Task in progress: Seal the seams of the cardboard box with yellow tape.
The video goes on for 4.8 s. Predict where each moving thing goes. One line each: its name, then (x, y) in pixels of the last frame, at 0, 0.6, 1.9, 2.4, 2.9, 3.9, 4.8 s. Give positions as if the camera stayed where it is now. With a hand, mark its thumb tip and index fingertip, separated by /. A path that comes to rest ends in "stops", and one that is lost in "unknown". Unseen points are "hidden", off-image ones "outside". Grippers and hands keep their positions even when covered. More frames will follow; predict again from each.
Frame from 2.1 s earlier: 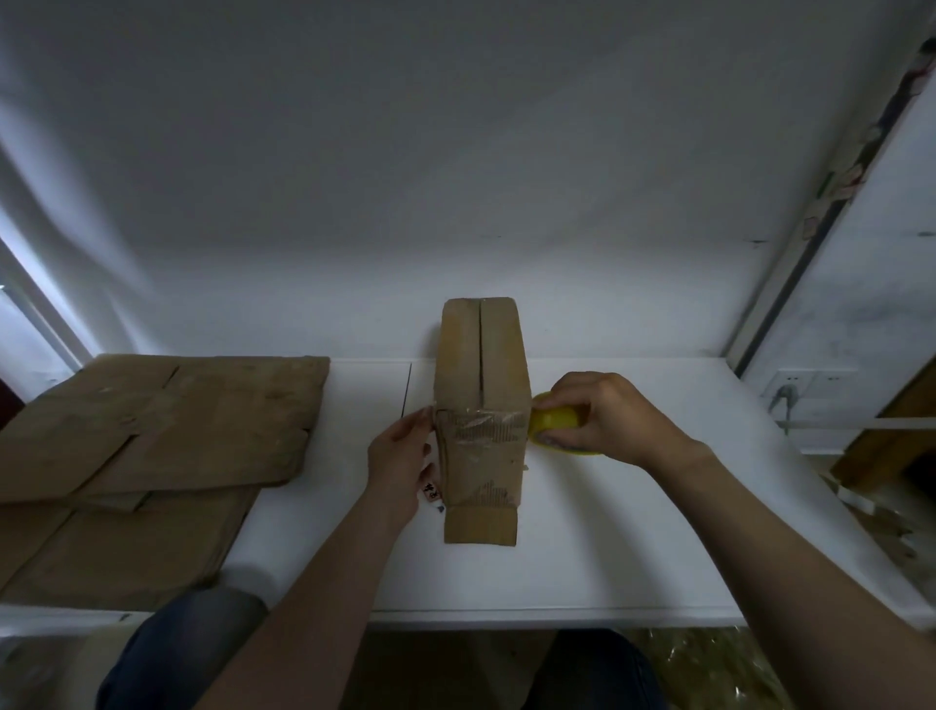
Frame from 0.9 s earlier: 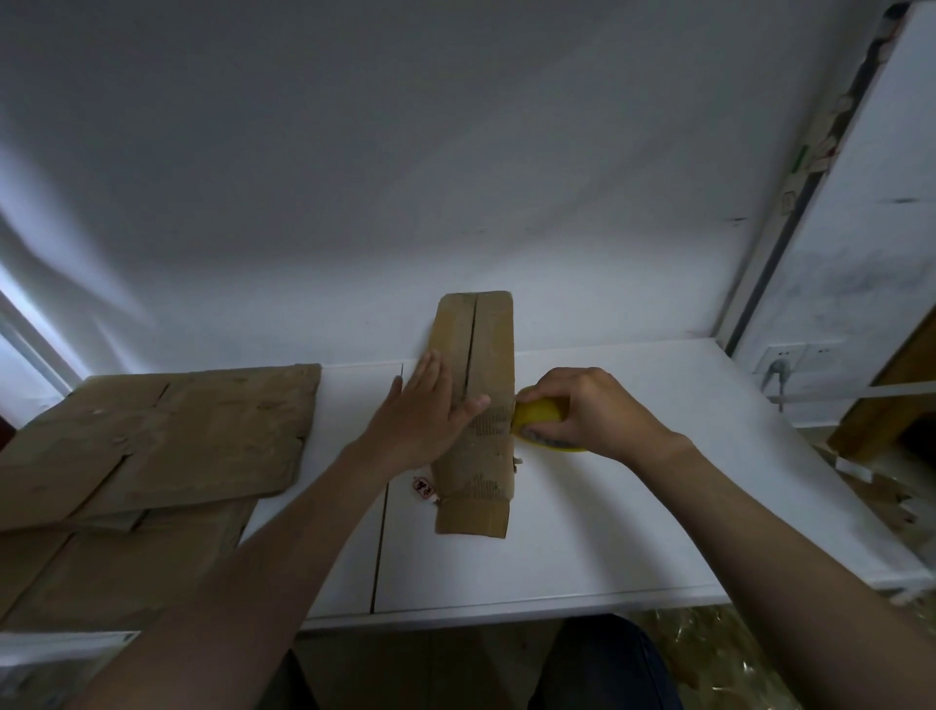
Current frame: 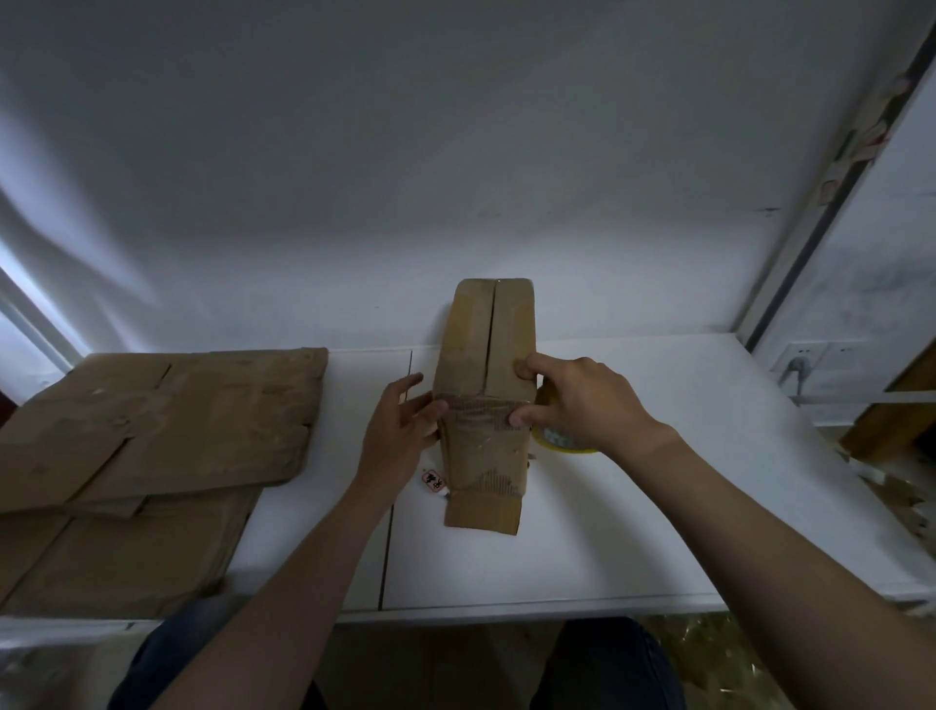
narrow brown cardboard box: (487, 395) (489, 390) (507, 372) (507, 370) (508, 373) (532, 372) (543, 372)
yellow tape roll: (563, 427) (553, 430) (559, 434) (534, 433) (525, 447) (512, 449) (513, 462)
small pink and white cutter: (433, 482) hidden hidden hidden hidden (416, 432) (443, 379)
left hand: (442, 403)/(428, 380) (481, 421)/(453, 397) (508, 387)/(510, 375) (512, 399)/(502, 381) (471, 393)/(491, 369) (411, 431)/(412, 416) (442, 375)/(442, 377)
right hand: (507, 414)/(523, 374) (500, 408)/(519, 371) (534, 425)/(540, 386) (507, 427)/(514, 401) (497, 454)/(517, 407) (473, 402)/(479, 347) (486, 392)/(482, 336)

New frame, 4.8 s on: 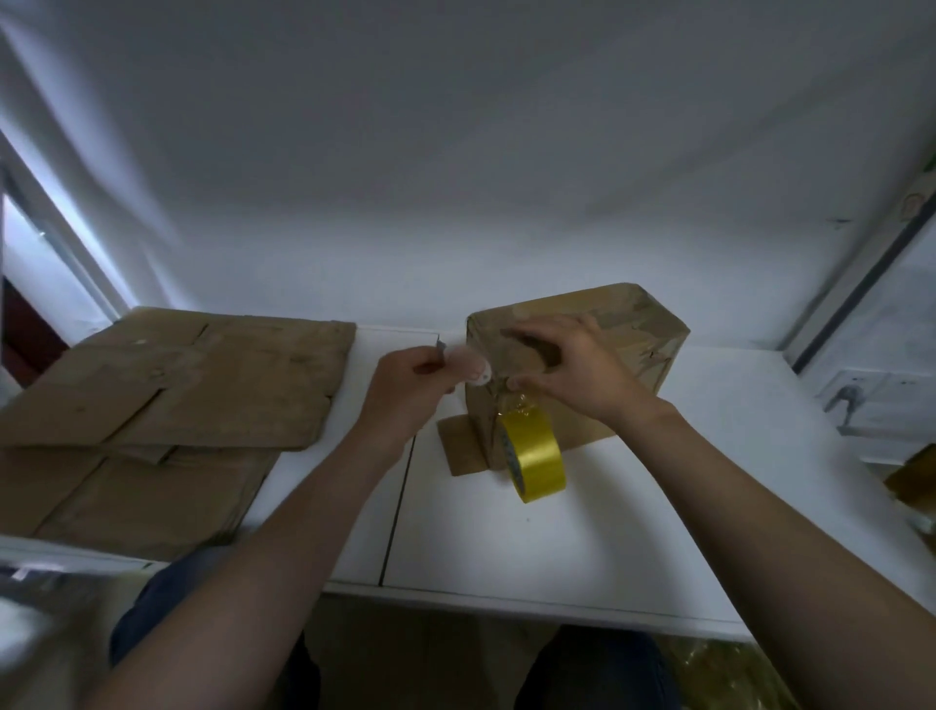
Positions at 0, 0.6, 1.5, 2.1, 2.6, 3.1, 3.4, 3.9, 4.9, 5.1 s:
narrow brown cardboard box: (570, 369) (578, 372) (578, 372) (578, 372) (578, 372) (578, 372) (578, 372) (568, 373) (528, 371) (490, 385)
yellow tape roll: (531, 452) (531, 452) (538, 475) (537, 475) (538, 475) (502, 473) (468, 476) (459, 359) (433, 374) (416, 395)
small pink and white cutter: (467, 365) (516, 353) (543, 358) (531, 382) (516, 397) (549, 380) (546, 376) (574, 382) (556, 371) (551, 362)
left hand: (466, 361)/(465, 362) (518, 360)/(526, 354) (521, 428)/(518, 422) (521, 427)/(523, 421) (526, 422)/(526, 421) (502, 418)/(502, 415) (472, 423)/(465, 424) (503, 331)/(451, 311) (471, 337)/(433, 327) (454, 355)/(416, 346)
right hand: (509, 382)/(511, 325) (526, 371)/(527, 370) (544, 363)/(542, 335) (526, 403)/(519, 389) (510, 406)/(504, 403) (547, 393)/(536, 393) (538, 393)/(529, 384) (561, 387)/(567, 380) (553, 357)/(551, 338) (546, 352)/(532, 340)

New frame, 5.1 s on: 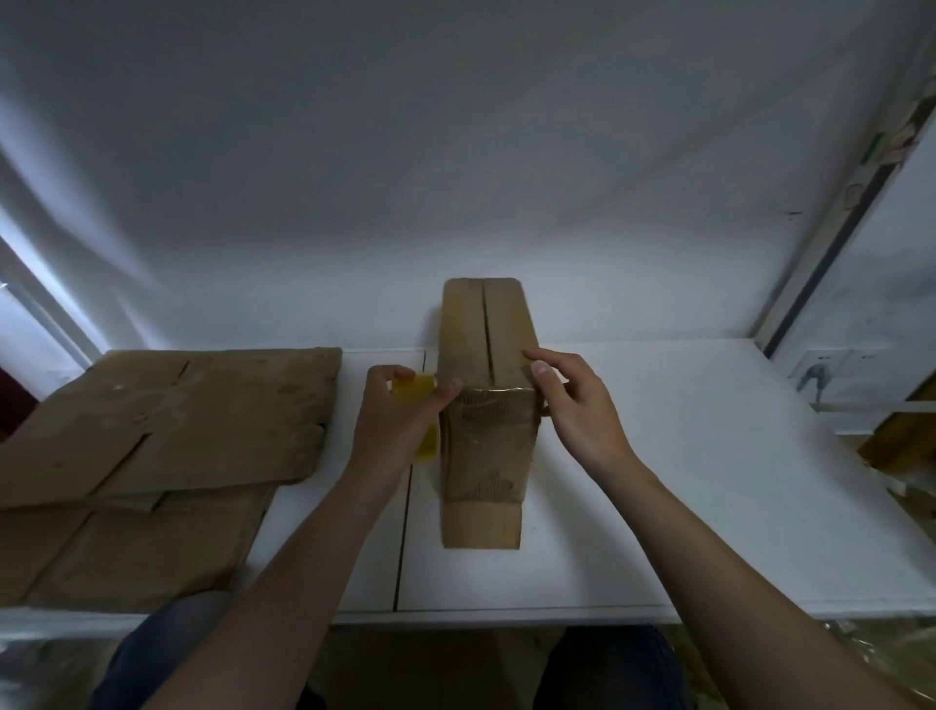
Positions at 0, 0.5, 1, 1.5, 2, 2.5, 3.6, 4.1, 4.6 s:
narrow brown cardboard box: (487, 398) (453, 415) (453, 415) (454, 415) (450, 416) (437, 426) stops
yellow tape roll: (417, 416) (383, 444) (384, 444) (370, 447) (340, 434) (331, 455) (292, 571) (302, 562) (354, 520)
small pink and white cutter: (540, 369) (597, 464) stops
left hand: (451, 373)/(411, 367) (414, 404)/(372, 399) (396, 399)/(376, 396) (379, 398)/(376, 398) (332, 391)/(337, 381) (324, 410)/(293, 358) (210, 519)/(208, 534) (262, 499)/(256, 516) (317, 466)/(303, 427)
right hand: (539, 362)/(523, 350) (508, 378)/(496, 369) (518, 363)/(512, 355) (483, 375)/(477, 380) (470, 364)/(480, 329) (335, 395)/(328, 400) (237, 526)/(259, 487) (269, 521)/(277, 508) (327, 472)/(325, 471)

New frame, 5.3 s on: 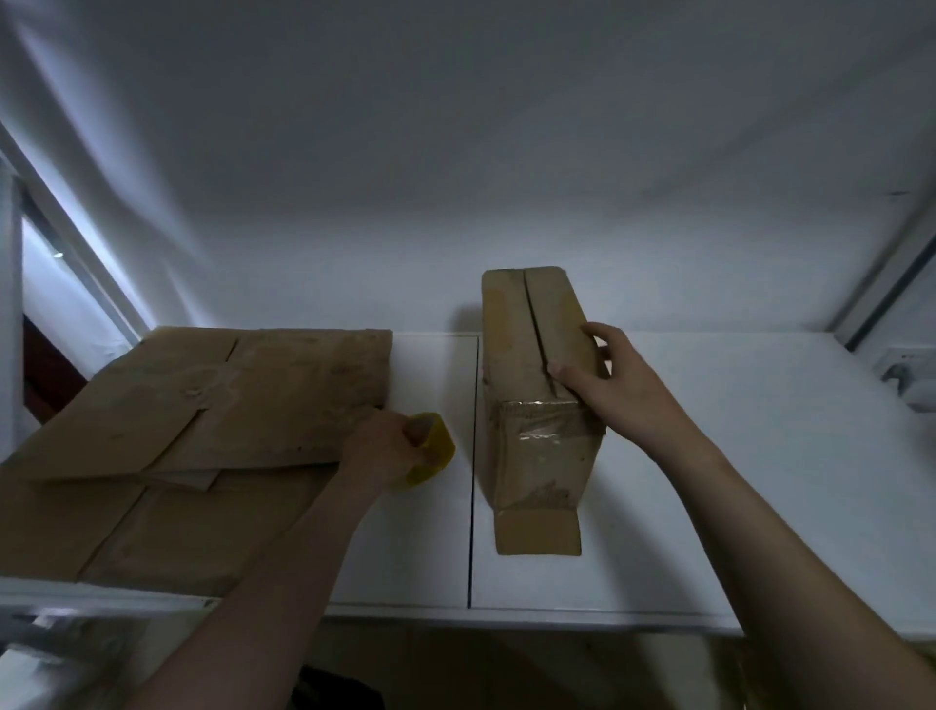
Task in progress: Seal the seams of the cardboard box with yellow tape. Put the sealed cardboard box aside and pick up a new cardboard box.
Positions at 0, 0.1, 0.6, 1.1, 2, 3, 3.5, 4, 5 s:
narrow brown cardboard box: (538, 400) (538, 400) (552, 295) (563, 349) (559, 346) (821, 349) (801, 331) (804, 320) (804, 320)
yellow tape roll: (421, 448) (417, 454) (417, 453) (417, 453) (417, 453) (417, 453) (417, 453) (417, 453) (487, 440)
left hand: (434, 454)/(414, 461) (438, 469)/(419, 463) (521, 318)/(508, 263) (505, 314)/(522, 331) (524, 354)/(500, 301) (934, 377)/(918, 327) (824, 376)/(811, 319) (543, 396)/(534, 340) (347, 462)/(347, 416)
right hand: (548, 361)/(581, 322) (550, 362)/(585, 320) (575, 341)/(616, 266) (678, 289)/(602, 311) (603, 362)/(639, 289) outside (917, 406)/(914, 411) (610, 404)/(643, 322) (454, 463)/(480, 401)

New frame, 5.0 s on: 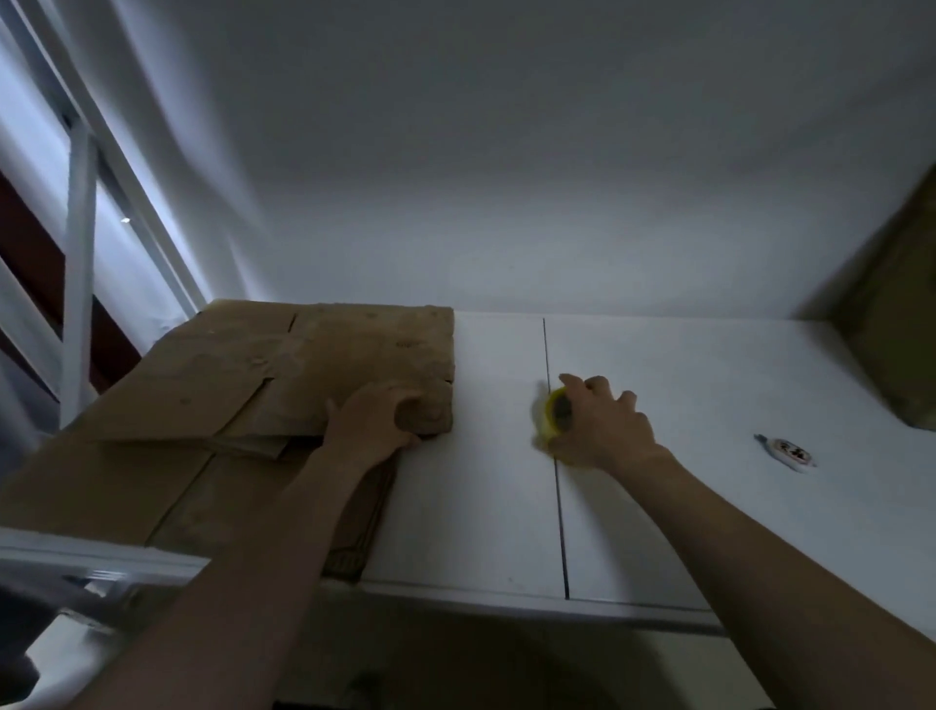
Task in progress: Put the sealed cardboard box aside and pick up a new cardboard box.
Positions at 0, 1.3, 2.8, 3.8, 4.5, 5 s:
yellow tape roll: (570, 420) (650, 424) stops
wide brown cardboard box with torn flaps: (285, 373) (445, 258) (473, 347) (462, 315) (478, 347) (424, 362)
left hand: (421, 436)/(419, 389) (345, 230)/(337, 197) (334, 301)/(336, 304) (298, 306)/(311, 309) (354, 429)/(338, 423) (346, 408)/(330, 414)
right hand: (539, 442)/(564, 378) (536, 301)/(533, 293) (483, 375)/(527, 274) (489, 399)/(533, 295) (396, 419)/(426, 352) (498, 386)/(437, 309)

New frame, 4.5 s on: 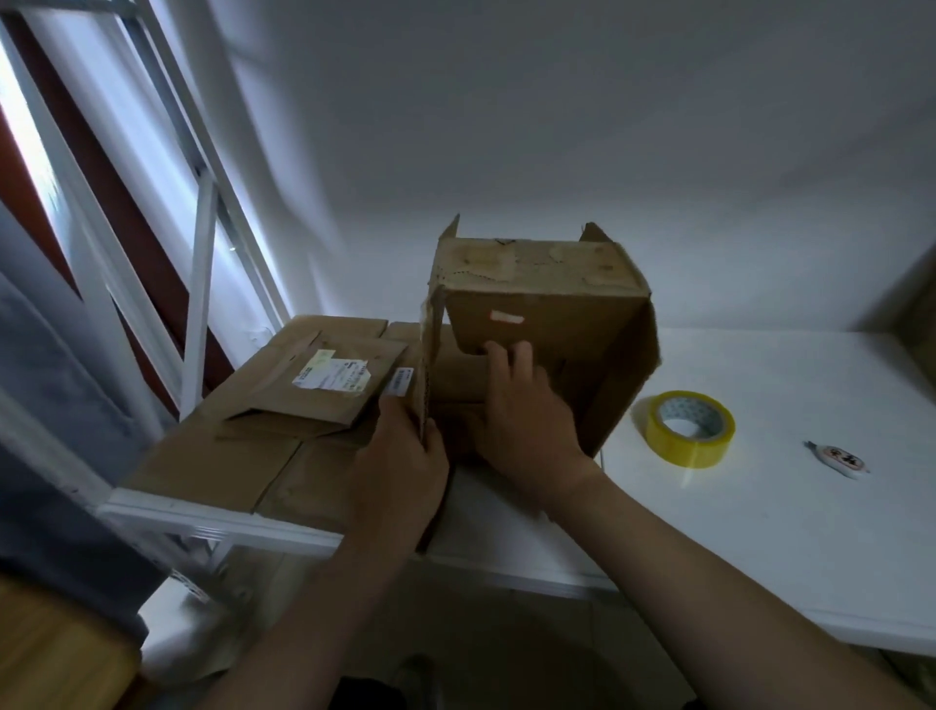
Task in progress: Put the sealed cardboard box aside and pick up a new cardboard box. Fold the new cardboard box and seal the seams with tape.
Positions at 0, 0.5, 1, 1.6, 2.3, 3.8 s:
wide brown cardboard box with torn flaps: (534, 344) (489, 349) (500, 350) (509, 318) (574, 320) (573, 439)
left hand: (428, 414)/(415, 410) (422, 397)/(409, 402) (416, 378)/(410, 365) (468, 320)/(421, 296) (496, 305)/(461, 230) (520, 394)/(474, 351)
right hand: (461, 408)/(487, 352) (552, 368)/(504, 310) (554, 377)/(579, 308) (564, 322)/(598, 292) (658, 254)/(709, 205) (546, 445)/(588, 362)

